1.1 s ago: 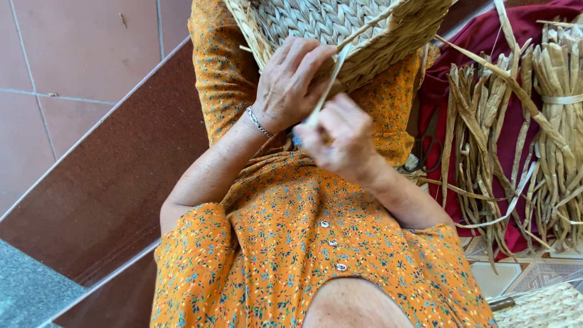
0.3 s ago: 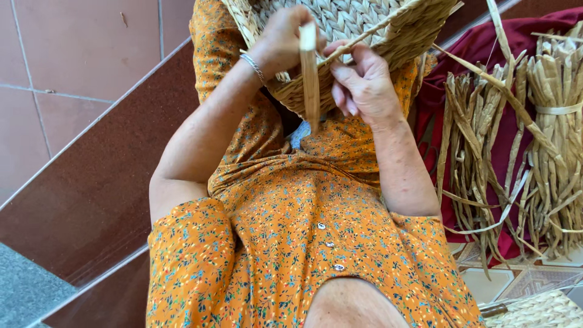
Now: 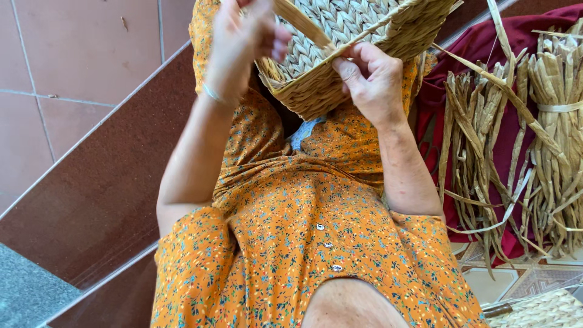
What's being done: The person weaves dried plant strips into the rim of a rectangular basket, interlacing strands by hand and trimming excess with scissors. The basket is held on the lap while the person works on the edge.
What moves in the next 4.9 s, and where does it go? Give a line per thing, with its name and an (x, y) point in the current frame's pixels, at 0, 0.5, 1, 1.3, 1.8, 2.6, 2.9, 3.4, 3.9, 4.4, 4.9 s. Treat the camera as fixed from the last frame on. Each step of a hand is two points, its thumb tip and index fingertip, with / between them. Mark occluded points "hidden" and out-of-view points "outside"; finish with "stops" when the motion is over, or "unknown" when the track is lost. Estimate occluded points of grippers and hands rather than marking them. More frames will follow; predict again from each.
rectangular woven basket: (342, 36) (343, 21) outside outside outside outside outside outside outside outside outside
flat dried plant strip: (301, 23) (348, 70) (350, 6) (350, 71) (342, 103) outside (288, 8) (278, 23) (345, 42) (350, 94) (346, 90)
left hand: (263, 4)/(269, 4) (345, 60)/(335, 48) (341, 53)/(330, 53) (345, 48)/(332, 49) (333, 74)/(337, 51) (337, 38)/(323, 30) (346, 48)/(336, 51) (344, 42)/(330, 53) (351, 56)/(338, 48) (347, 52)/(337, 50) (349, 45)/(340, 38)
right hand: (336, 58)/(335, 57) (345, 82)/(358, 79) (343, 92)/(353, 90) (329, 118)/(344, 117) (348, 123)/(339, 118) (337, 66)/(338, 30) (343, 67)/(338, 29) (349, 65)/(351, 51) (344, 85)/(359, 85) (342, 116)/(362, 127) (337, 116)/(356, 127)

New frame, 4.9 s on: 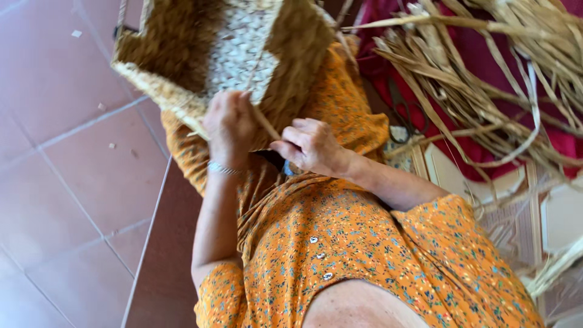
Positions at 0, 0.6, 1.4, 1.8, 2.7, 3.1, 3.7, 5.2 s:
rectangular woven basket: (232, 50) (228, 62) (203, 55) (214, 61) (206, 72) (203, 74) (194, 75) (199, 67)
flat dried plant strip: (267, 126) (276, 106) (253, 119) (169, 74) (204, 47) (211, 42) (197, 45) (266, 77)
left hand: (252, 95)/(242, 94) (242, 112)/(236, 128) (268, 93)/(251, 72) (152, 72)/(150, 57) (180, 49)/(199, 57) (242, 72)/(230, 61) (240, 74)/(238, 67) (255, 82)/(242, 58)
right hand: (274, 148)/(293, 146) (288, 126)/(292, 127) (261, 137)/(273, 136) (268, 61)/(272, 45) (256, 77)/(265, 61) (256, 77)/(267, 64) (250, 82)/(253, 72) (273, 92)/(285, 99)

